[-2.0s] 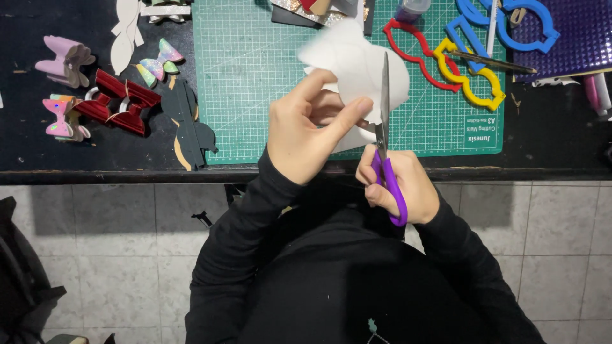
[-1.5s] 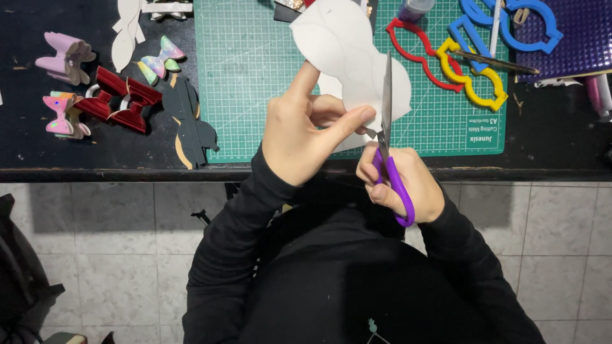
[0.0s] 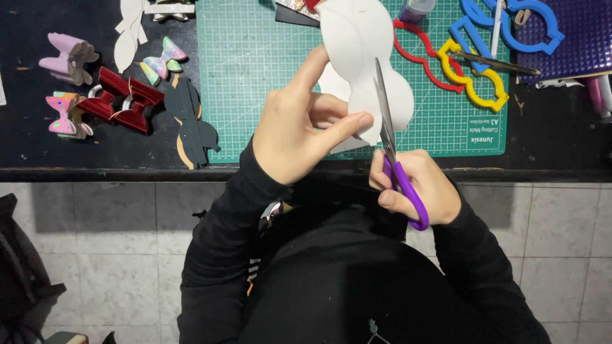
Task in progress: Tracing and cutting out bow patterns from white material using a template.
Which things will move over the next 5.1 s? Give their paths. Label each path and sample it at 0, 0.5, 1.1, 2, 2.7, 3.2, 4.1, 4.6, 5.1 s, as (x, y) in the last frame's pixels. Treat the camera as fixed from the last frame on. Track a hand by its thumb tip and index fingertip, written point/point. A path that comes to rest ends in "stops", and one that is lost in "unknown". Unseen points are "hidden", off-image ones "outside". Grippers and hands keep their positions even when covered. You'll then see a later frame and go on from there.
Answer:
white material with traced bow outline: (366, 69) (376, 74) (382, 79) (385, 87) (392, 93) (394, 96) (392, 99) (392, 94) (386, 102)
left hand: (368, 119)/(340, 39) (370, 121)/(347, 36) (373, 129)/(358, 36) (370, 130)/(363, 32) (371, 131)/(368, 39) (369, 133)/(373, 37) (370, 121)/(378, 55) (373, 116)/(369, 109) (372, 127)/(362, 126)
right hand: (377, 201)/(392, 188) (383, 206)/(391, 184) (387, 210)/(405, 191) (391, 211)/(402, 188) (394, 210)/(401, 185) (396, 211)/(407, 185) (377, 206)/(400, 187) (361, 197)/(373, 179) (370, 200)/(366, 178)

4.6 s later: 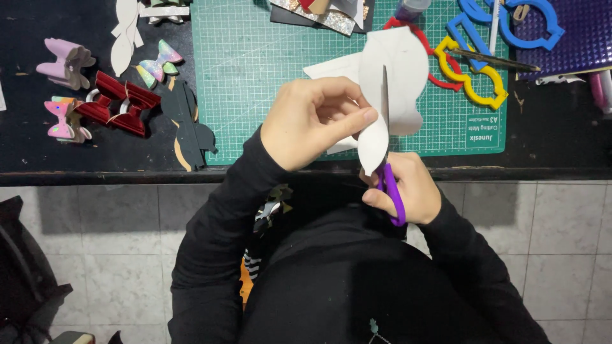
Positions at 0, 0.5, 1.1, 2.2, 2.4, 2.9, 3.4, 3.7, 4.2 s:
white material with traced bow outline: (389, 94) (383, 102) (382, 102) (385, 100) (386, 101) (386, 100) (382, 99) (388, 104) (388, 108)
left hand: (370, 117)/(366, 110) (369, 128)/(359, 127) (369, 125)/(360, 127) (377, 114)/(374, 116) (376, 116)/(365, 125) (379, 116)/(371, 124) (374, 114)/(363, 124) (376, 120)/(375, 116) (375, 122)/(369, 128)
right hand: (361, 198)/(374, 180) (369, 201)/(366, 179) (365, 198)/(372, 182) (368, 191)/(363, 175) (369, 197)/(368, 173) (370, 192)/(361, 162) (370, 197)/(376, 182) (383, 200)/(372, 178) (375, 193)/(384, 188)

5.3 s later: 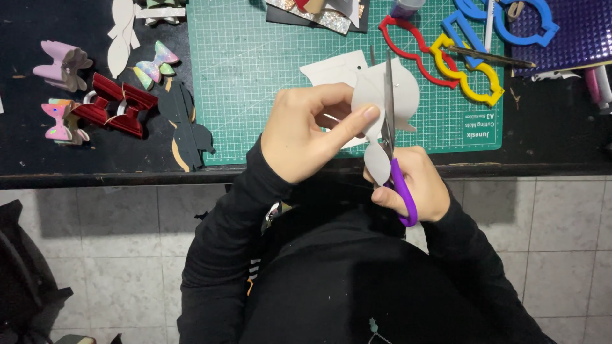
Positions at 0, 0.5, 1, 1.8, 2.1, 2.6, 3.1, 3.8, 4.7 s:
white material with traced bow outline: (383, 107) (385, 110) (384, 112) (381, 122) (379, 124) (377, 133) stops
left hand: (373, 113)/(366, 111) (376, 115)/(372, 111) (374, 116)/(369, 116) (374, 119)/(370, 121) (375, 120)/(370, 120) (376, 124)/(371, 123) (374, 124)/(368, 121) (377, 117)/(375, 118) (374, 114)/(374, 117)
right hand: (373, 198)/(377, 181) (378, 195)/(371, 177) (378, 197)/(390, 181) (381, 201)/(389, 182) (378, 203)/(395, 185) (387, 207)/(394, 181) (381, 204)/(400, 184) (371, 196)/(380, 181) (365, 186)/(378, 174)

